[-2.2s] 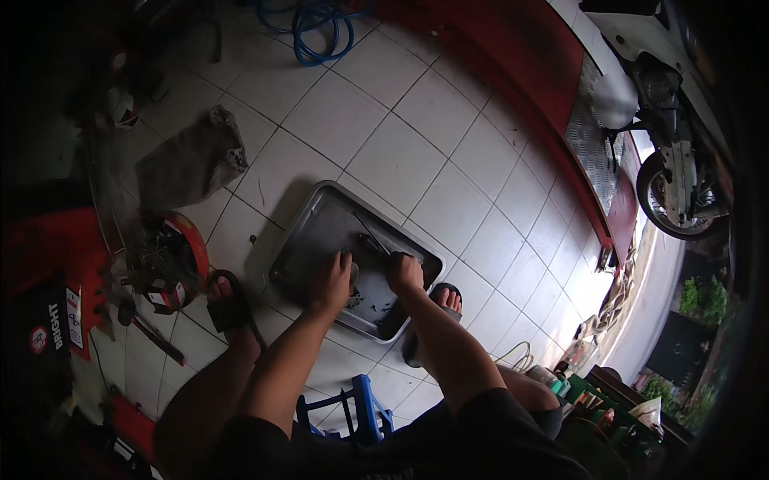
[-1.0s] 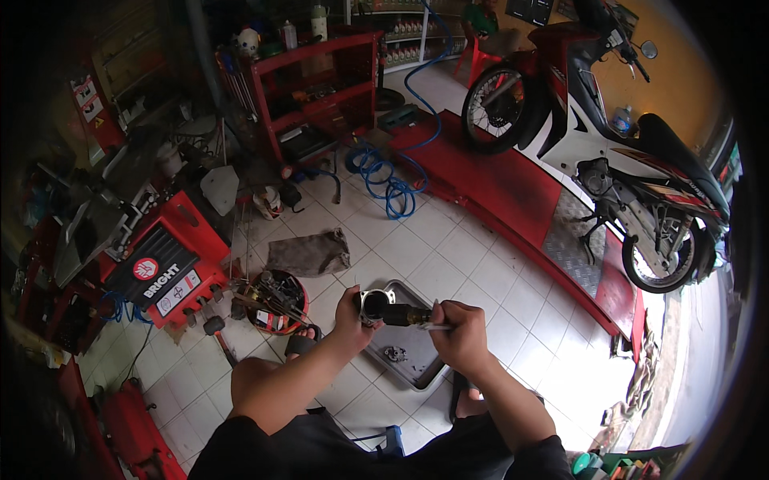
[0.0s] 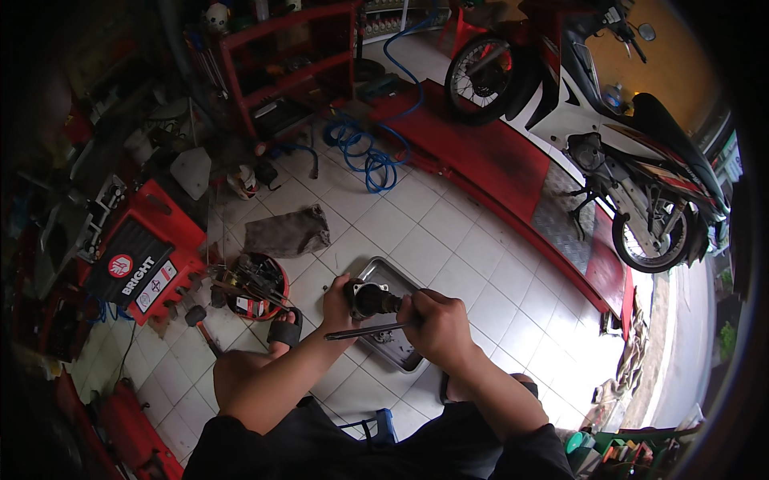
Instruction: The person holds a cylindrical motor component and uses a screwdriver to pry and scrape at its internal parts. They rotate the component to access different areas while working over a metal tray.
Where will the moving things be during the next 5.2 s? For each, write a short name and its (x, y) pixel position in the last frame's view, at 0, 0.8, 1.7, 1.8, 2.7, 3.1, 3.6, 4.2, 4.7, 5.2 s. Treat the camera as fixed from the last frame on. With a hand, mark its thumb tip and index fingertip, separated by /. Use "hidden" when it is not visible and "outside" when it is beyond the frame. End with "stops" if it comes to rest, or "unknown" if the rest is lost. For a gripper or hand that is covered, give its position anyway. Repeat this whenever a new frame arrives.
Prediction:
cylindrical motor housing: (361, 298) (364, 299) (374, 297) (375, 299) (361, 299) (357, 299) (334, 287) (331, 279) (317, 261) (329, 263)
motor armature with shaft: (382, 302) (389, 297) (383, 303) (384, 304) (359, 301) (355, 301) (333, 288) (332, 276) (320, 257) (332, 260)
motor end cap: (383, 337) (383, 337) (383, 337) (383, 337) (383, 337) (383, 337) (383, 337) (383, 337) (377, 336) (387, 285)
long red-handled screwdriver: (387, 326) (391, 324) (368, 336) (366, 331) (469, 251) (492, 244) (466, 255) (408, 287) (411, 280) (414, 273)
left hand: (345, 272)/(358, 281) (350, 276)/(361, 284) (356, 274)/(370, 283) (355, 274)/(369, 282) (358, 271)/(377, 279) (350, 266)/(370, 277) (330, 261)/(348, 270) (318, 262)/(328, 272) (298, 247)/(313, 255) (313, 250)/(323, 257)
right hand: (403, 303)/(415, 312) (412, 297)/(425, 310) (395, 310)/(410, 320) (396, 309)/(411, 319) (437, 261)/(437, 287) (467, 244)/(454, 246) (435, 254)/(433, 265) (397, 298)/(404, 299) (384, 338)/(386, 334) (394, 289)/(398, 289)

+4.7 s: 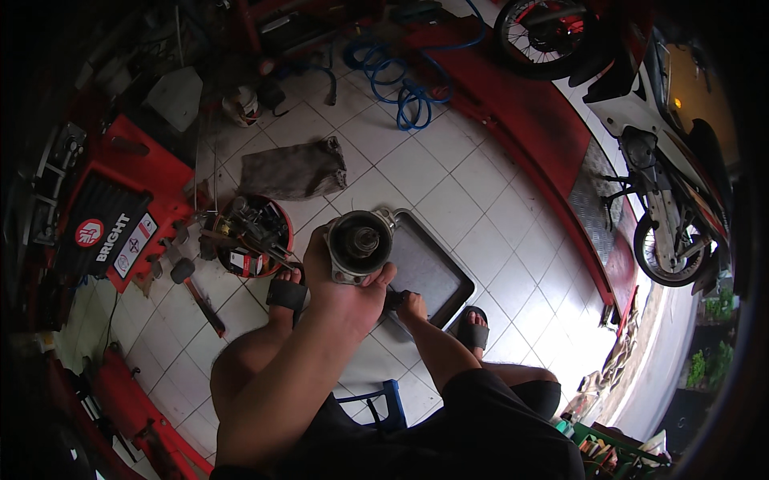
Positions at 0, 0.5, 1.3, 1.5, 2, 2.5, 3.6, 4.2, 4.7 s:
cylindrical motor housing: (359, 246) (376, 249) (425, 289) (430, 286) (442, 300) (445, 304) (454, 322) (461, 325) (440, 320)
motor armature with shaft: (363, 240) (381, 244) (450, 298) (452, 294) hidden hidden hidden hidden hidden
motor end cap: (392, 300) (425, 257) (497, 323) (491, 323) (482, 333) (483, 337) (483, 338) (487, 344) (480, 346)
long red-handled screwdriver: (447, 249) (454, 242) (549, 317) (548, 324) (508, 387) (489, 390) (533, 343) (537, 336) (505, 356)
left hand: (328, 219)/(354, 237) (350, 224)/(370, 242) (404, 250)/(412, 266) (416, 250)/(419, 259) (438, 255)/(431, 287) (440, 261)/(438, 283) (450, 302)/(443, 287) (455, 299)/(451, 292) (435, 281)/(443, 295)
right hand: (398, 301)/(401, 296) (429, 260)/(432, 258) (503, 315)/(487, 305) (492, 321)/(487, 308) (485, 335)/(495, 321) (483, 338)/(491, 330) (479, 335)/(485, 328) (495, 327)/(481, 339) (478, 337)/(490, 342)

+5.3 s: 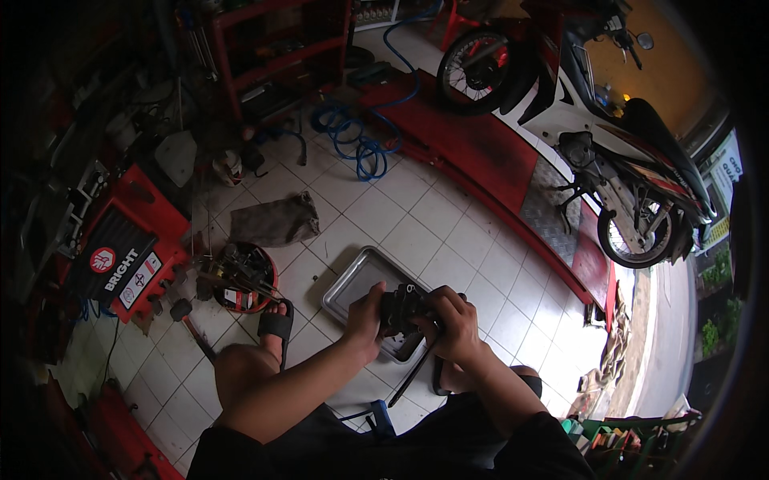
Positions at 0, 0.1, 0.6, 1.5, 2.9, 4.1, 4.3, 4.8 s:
cylindrical motor housing: (390, 312) (391, 312) (389, 313) (392, 316) (412, 292) (419, 291) (400, 288) (402, 274)
motor end cap: (408, 305) (409, 305) (408, 308) (410, 314) (435, 297) (442, 294) (428, 289) (424, 255)
long red-handled screwdriver: (424, 355) (421, 354) (415, 357) (435, 367) (486, 334) (500, 325) (496, 311) (457, 352)
left hand: (381, 282)/(390, 296) (381, 282)/(390, 296) (377, 283)/(387, 295) (386, 286)/(395, 301) (398, 293)/(405, 262) (407, 296)/(415, 259) (395, 288)/(402, 255) (398, 250)/(408, 234)
right hand: (413, 317)/(426, 307) (414, 318)/(427, 307) (408, 318)/(427, 312) (431, 323)/(422, 310) (441, 304)/(452, 299) (447, 305)/(456, 303) (441, 300)/(452, 295) (453, 265)/(434, 239)

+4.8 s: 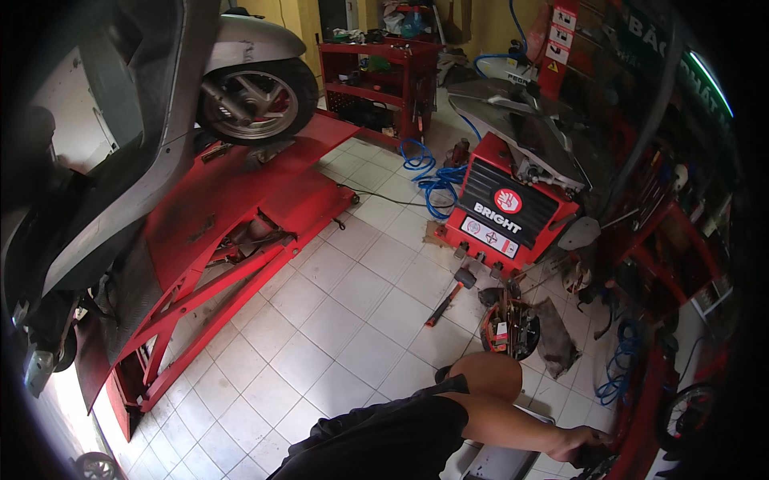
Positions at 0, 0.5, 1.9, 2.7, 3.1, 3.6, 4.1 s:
cylindrical motor housing: (586, 455) (545, 465) (538, 441) (564, 450) (571, 452) (577, 458) (559, 459)
motor end cap: (603, 460) (560, 475) (550, 434) (580, 442) (590, 440) (587, 459) (576, 441)
long red-handled screwdriver: outside outside (487, 467) (543, 474) outside outside outside
left hand: (604, 445)/(612, 445) (556, 449)/(571, 448) (559, 417)/(550, 438) (587, 421)/(578, 446) (589, 431)/(585, 442) (569, 470)/(590, 453) (581, 443)/(579, 441)
right hand: (606, 476)/(610, 460) (575, 479)/(564, 468) (472, 467)/(472, 472) (528, 470)/(525, 472) outside/(544, 479) outside outside

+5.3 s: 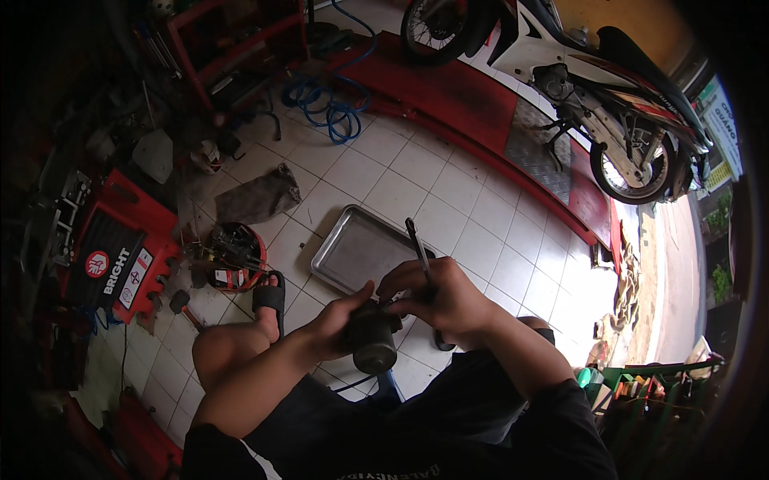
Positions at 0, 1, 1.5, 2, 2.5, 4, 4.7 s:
cylindrical motor housing: (374, 346) (381, 347) (384, 348) (381, 345) (390, 346) stops
long red-handled screwdriver: (425, 266) (436, 345) (436, 329) (429, 340) (416, 354) (416, 345) (423, 338)
left hand: (365, 279)/(398, 295) (366, 284)/(406, 311) (371, 280)/(407, 294) (370, 280)/(406, 294) (377, 285)/(402, 311) (385, 306)/(404, 325) (389, 305)/(407, 324)
right hand: (393, 310)/(387, 295) (401, 320)/(391, 307) (399, 314)/(388, 302) (399, 313)/(387, 301) (399, 317)/(387, 307) (418, 318)/(393, 316) (417, 317)/(397, 309)

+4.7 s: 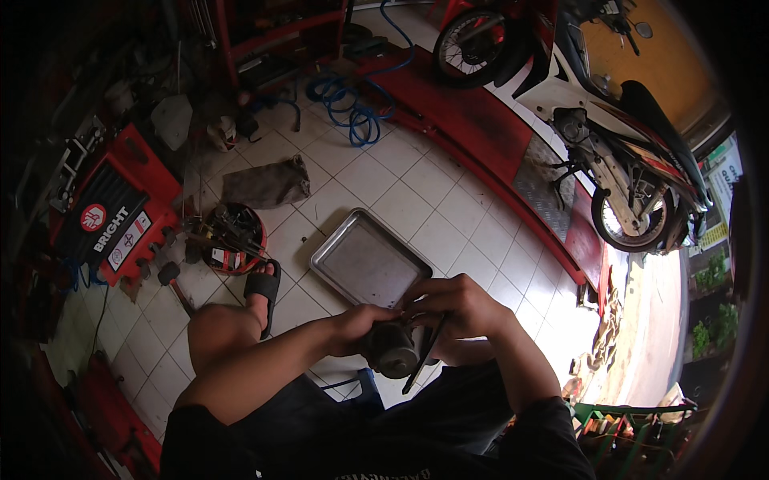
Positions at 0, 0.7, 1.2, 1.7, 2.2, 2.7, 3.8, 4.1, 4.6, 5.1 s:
cylindrical motor housing: (393, 352) (415, 320) (424, 318) (421, 313) (422, 311) (415, 309) (417, 300) (437, 307) (407, 299) (406, 301)
motor end cap: (389, 326) (390, 307) (396, 302) (394, 296) (392, 296) (389, 292) (392, 291) (413, 291) (384, 284) (384, 286)
long red-handled screwdriver: (430, 344) (453, 257) (427, 282) (416, 296) (417, 290) (408, 323) (420, 328) (423, 332) (401, 322) (403, 329)
left hand: (397, 310)/(410, 331) (394, 287)/(405, 284) (404, 312)/(410, 285) (401, 313)/(404, 274) (399, 314)/(402, 274) (397, 313)/(403, 273) (401, 307)/(406, 268) (423, 305)/(429, 273) (392, 309)/(399, 264) (390, 311)/(399, 267)
right hand: (426, 324)/(411, 313) (435, 283)/(430, 279) (434, 308)/(430, 295) (431, 309)/(427, 295) (426, 309)/(424, 293) (430, 312)/(423, 297) (438, 306)/(428, 289) (431, 305)/(441, 298) (429, 307)/(415, 288) (424, 317)/(417, 293)

